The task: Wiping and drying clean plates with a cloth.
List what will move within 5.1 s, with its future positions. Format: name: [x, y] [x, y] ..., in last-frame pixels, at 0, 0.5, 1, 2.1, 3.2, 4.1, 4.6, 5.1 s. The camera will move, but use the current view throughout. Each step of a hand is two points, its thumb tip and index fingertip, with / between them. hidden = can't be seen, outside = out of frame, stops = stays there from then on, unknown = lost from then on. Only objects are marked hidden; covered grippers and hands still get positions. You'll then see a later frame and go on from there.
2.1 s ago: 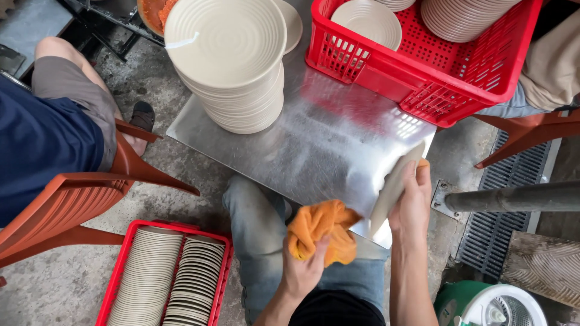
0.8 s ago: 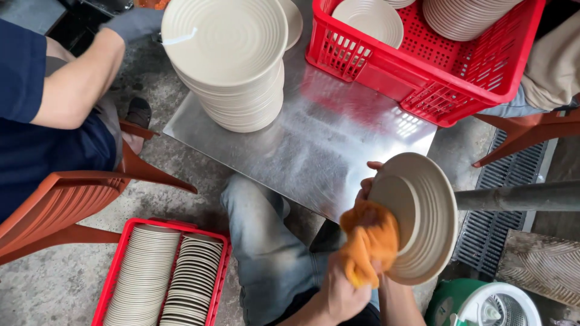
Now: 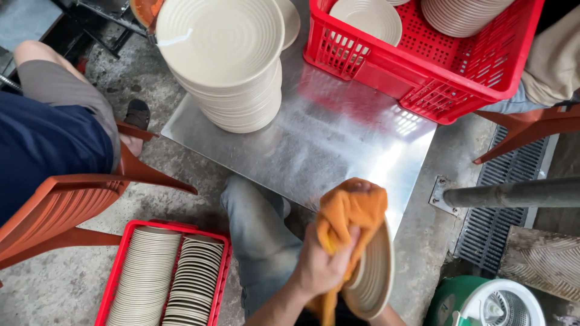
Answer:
orange cloth: [352, 216] [338, 246] [321, 233] [275, 214] [354, 199] [328, 189] [349, 197] [353, 203]
cream ridged plate: [370, 264] [437, 24] [375, 28] [370, 24] stops
cream ridged plate: [220, 36] [220, 36] [220, 36] [388, 126] [346, 175] [352, 193] [335, 200] [328, 200]
left hand: [355, 235]/[358, 230] [338, 252]/[343, 248] [321, 239]/[326, 243] [287, 224]/[287, 216] [369, 213]/[374, 181] [331, 180]/[329, 144] [361, 196]/[367, 160] [368, 222]/[365, 187]
right hand: [361, 228]/[353, 200] [450, 53]/[456, 40] [404, 24]/[410, 44] [434, 136]/[438, 109] [403, 205]/[381, 187] [395, 202]/[379, 180] [377, 205]/[368, 184] [389, 210]/[358, 191]

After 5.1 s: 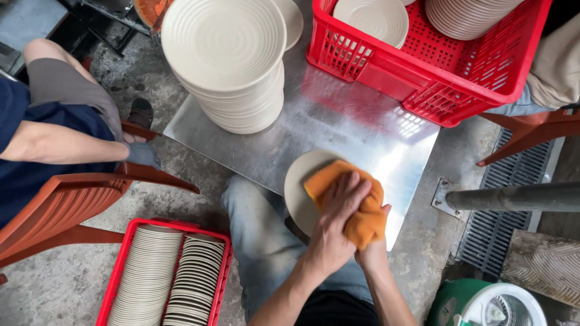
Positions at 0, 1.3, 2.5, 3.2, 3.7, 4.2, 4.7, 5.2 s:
orange cloth: [353, 201] [318, 211] [325, 206] [319, 200] [293, 196] [298, 210] [322, 223] [353, 246]
cream ridged plate: [330, 197] [360, 206] [352, 213] [345, 213] [342, 194] [341, 188] [369, 213] [380, 206]
left hand: [369, 220]/[366, 185] [335, 195]/[324, 175] [327, 207]/[319, 183] [321, 204]/[312, 182] [296, 185]/[292, 177] [301, 195]/[286, 180] [342, 224]/[324, 202] [355, 250]/[367, 229]
right hand: [391, 209]/[360, 190] [381, 198]/[381, 186] [366, 203]/[367, 179] [357, 198]/[354, 180] [374, 185]/[369, 175] [388, 186]/[376, 174] [388, 195]/[387, 194] [388, 189]/[366, 178]

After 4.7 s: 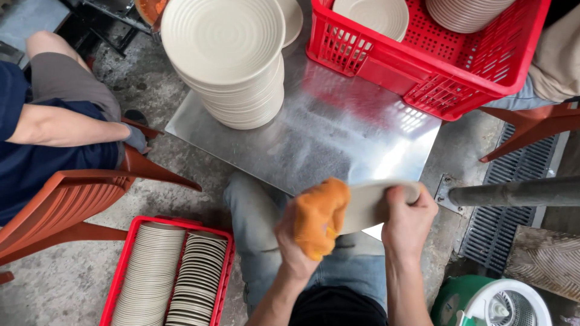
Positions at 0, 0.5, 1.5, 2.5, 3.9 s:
orange cloth: [319, 217] [351, 241] [338, 218] [325, 206] [314, 232]
cream ridged plate: [367, 206] [377, 199] [382, 218] [354, 224] [372, 8]
left hand: [339, 219]/[321, 196] [353, 244]/[365, 223] [350, 219]/[343, 199] [334, 202]/[340, 184] [311, 229]/[316, 213]
right hand: [386, 188]/[385, 188] [386, 182]/[363, 171] [352, 209]/[363, 180] [348, 192]/[362, 166] [270, 13]/[296, 4]

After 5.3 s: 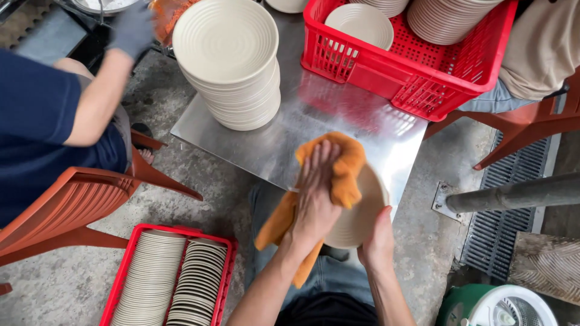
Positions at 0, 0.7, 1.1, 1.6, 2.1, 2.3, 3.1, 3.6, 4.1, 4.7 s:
orange cloth: [331, 177] [326, 194] [330, 180] [357, 197] [348, 214] [342, 182] [303, 193] [296, 183] [322, 187] [301, 189]
cream ridged plate: [344, 201] [348, 189] [330, 196] [322, 185] [328, 186] [324, 194] [348, 184] [351, 189] [350, 194] [332, 193]
left hand: [352, 190]/[338, 152] [337, 196]/[320, 164] [348, 187]/[334, 149] [366, 224]/[360, 177] [360, 224]/[346, 186] [356, 196]/[339, 151] [318, 189]/[313, 174] [320, 195]/[312, 183] [323, 195]/[317, 170] [305, 189]/[302, 187]
right hand: [387, 206]/[370, 182] [388, 200]/[371, 179] [375, 202]/[353, 186] [378, 199]/[356, 181] [384, 196]/[353, 184] [374, 212]/[351, 184] [381, 191]/[379, 178] [364, 180]/[360, 174] [363, 182]/[364, 163] [361, 179]/[359, 161]

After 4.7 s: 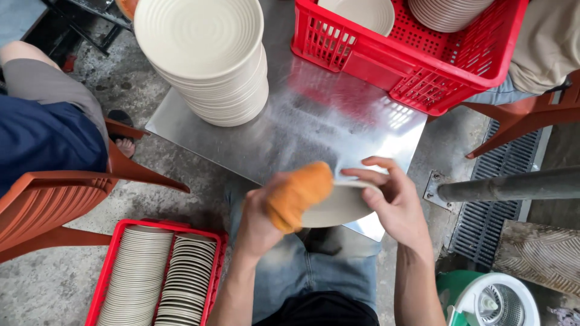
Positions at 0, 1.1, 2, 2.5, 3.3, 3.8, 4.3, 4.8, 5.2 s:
orange cloth: [299, 195] [287, 187] [315, 190] [294, 188] [359, 233] [356, 244] [354, 237] [338, 230] [331, 204]
cream ridged plate: [333, 204] [340, 172] [349, 194] [342, 182] [374, 203] [380, 213] [393, 211] [384, 226] [357, 243]
left hand: [304, 195]/[301, 193] [305, 181]/[297, 168] [321, 195]/[314, 183] [307, 184]/[303, 178] [375, 244]/[362, 200] [359, 256]/[363, 234] [362, 245]/[356, 214] [349, 232]/[353, 213] [338, 210]/[345, 192]
right hand: [366, 187]/[363, 164] [384, 165]/[376, 152] [374, 173]/[385, 165] [374, 169]/[384, 161] [374, 179]/[354, 158] [353, 203]/[345, 177] [378, 181]/[368, 157] [377, 198]/[373, 166] [348, 216]/[352, 196]

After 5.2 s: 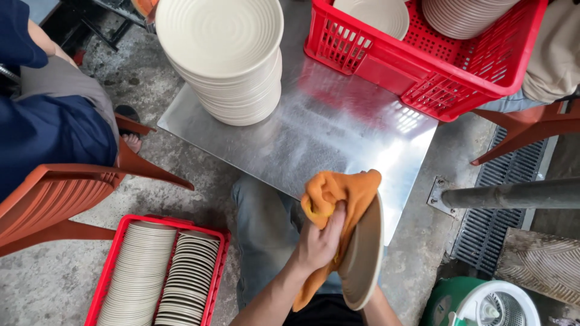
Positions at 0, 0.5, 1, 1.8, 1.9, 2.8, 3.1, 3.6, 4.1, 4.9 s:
orange cloth: [337, 206] [342, 240] [336, 237] [314, 230] [305, 227] [341, 179] [329, 186] [312, 168] [320, 178] [314, 184]
cream ridged plate: [362, 246] [426, 35] [381, 15] [377, 12] stops
cream ridged plate: [219, 30] [219, 30] [219, 30] [256, 25] [291, 31] [321, 184] [348, 164] [345, 173] [326, 190] [345, 172]
left hand: [345, 213]/[351, 195] [337, 243]/[344, 227] [327, 238]/[335, 228] [306, 231]/[313, 217] [296, 226]/[303, 214] [359, 197]/[351, 152] [343, 198]/[331, 165] [327, 172]/[311, 138] [340, 178]/[322, 139] [324, 183]/[306, 148]
right hand: [354, 219]/[357, 198] [463, 57]/[478, 46] [413, 16]/[436, 16] [302, 29]/[296, 32] [340, 16]/[333, 21] [378, 185]/[348, 177] [392, 181]/[377, 156] [392, 188]/[376, 164] [375, 198]/[353, 167] [392, 183]/[376, 155]

